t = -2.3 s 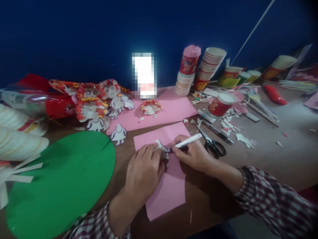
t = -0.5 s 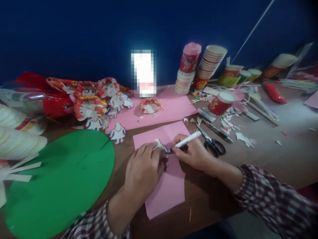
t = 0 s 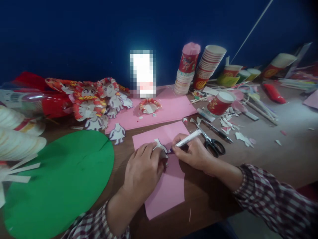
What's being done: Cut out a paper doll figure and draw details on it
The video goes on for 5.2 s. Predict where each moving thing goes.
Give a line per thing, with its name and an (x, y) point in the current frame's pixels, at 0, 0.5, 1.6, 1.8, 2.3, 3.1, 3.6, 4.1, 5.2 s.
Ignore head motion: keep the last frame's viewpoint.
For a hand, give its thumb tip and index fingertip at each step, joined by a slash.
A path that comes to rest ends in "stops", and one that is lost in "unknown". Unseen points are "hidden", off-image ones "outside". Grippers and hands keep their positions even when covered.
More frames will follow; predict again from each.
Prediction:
right hand: (174, 149)/(175, 150) (174, 149)/(175, 151) (174, 150)/(176, 151) (175, 149)/(176, 149) (175, 148)/(176, 149) (172, 146)/(172, 148) (172, 147)/(172, 149) (173, 149)/(174, 151) (176, 143)/(173, 142)

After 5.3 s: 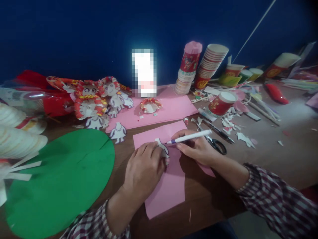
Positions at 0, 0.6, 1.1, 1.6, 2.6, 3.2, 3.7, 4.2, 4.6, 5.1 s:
right hand: (177, 144)/(174, 142) (174, 147)/(178, 149) (172, 147)/(176, 150) (173, 148)/(176, 150) (175, 150)/(178, 151) (176, 150)/(178, 151) (176, 150)/(179, 151) (176, 144)/(178, 145) (174, 146)/(174, 146) (173, 147)/(173, 147)

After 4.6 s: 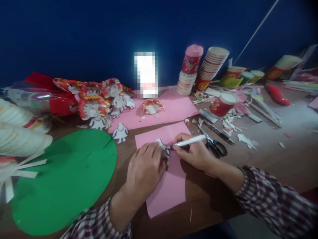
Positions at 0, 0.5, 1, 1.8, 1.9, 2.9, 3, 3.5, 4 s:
white marker with purple tip: (188, 141) (188, 142) (187, 142) (188, 142) (190, 139) (193, 133) stops
white paper doll cutout: (163, 147) (163, 148) (163, 148) (162, 147) (163, 148) (163, 149) (162, 149) (152, 147) (151, 148)
left hand: (161, 159)/(164, 151) (161, 159)/(164, 150) (162, 159)/(164, 149) (161, 160)/(164, 151) (160, 160)/(164, 151) (159, 157)/(162, 147) (157, 156)/(160, 147) (145, 148)/(150, 140) (143, 144)/(145, 139)
right hand: (175, 147)/(175, 147) (174, 147)/(174, 148) (174, 148)/(174, 148) (175, 150)/(176, 150) (176, 147)/(178, 148) (178, 136)/(181, 139) (179, 135)/(182, 137) (181, 133)/(183, 136) (180, 133)/(182, 136)

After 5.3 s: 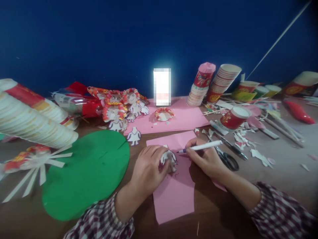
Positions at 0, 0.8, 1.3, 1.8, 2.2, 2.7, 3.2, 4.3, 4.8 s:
white marker with purple tip: (200, 147) (201, 148) (197, 152) (198, 156) (202, 166) (200, 165) (199, 165) (199, 164) (200, 162)
left hand: (169, 160)/(170, 152) (166, 159)/(171, 157) stops
right hand: (186, 149)/(188, 151) (187, 150)/(189, 152) (184, 156)/(185, 158) (184, 159)/(186, 160) (185, 165)/(185, 166) (183, 165)/(184, 166) (182, 165)/(182, 166) (184, 162)/(186, 166) (185, 161)/(187, 164)

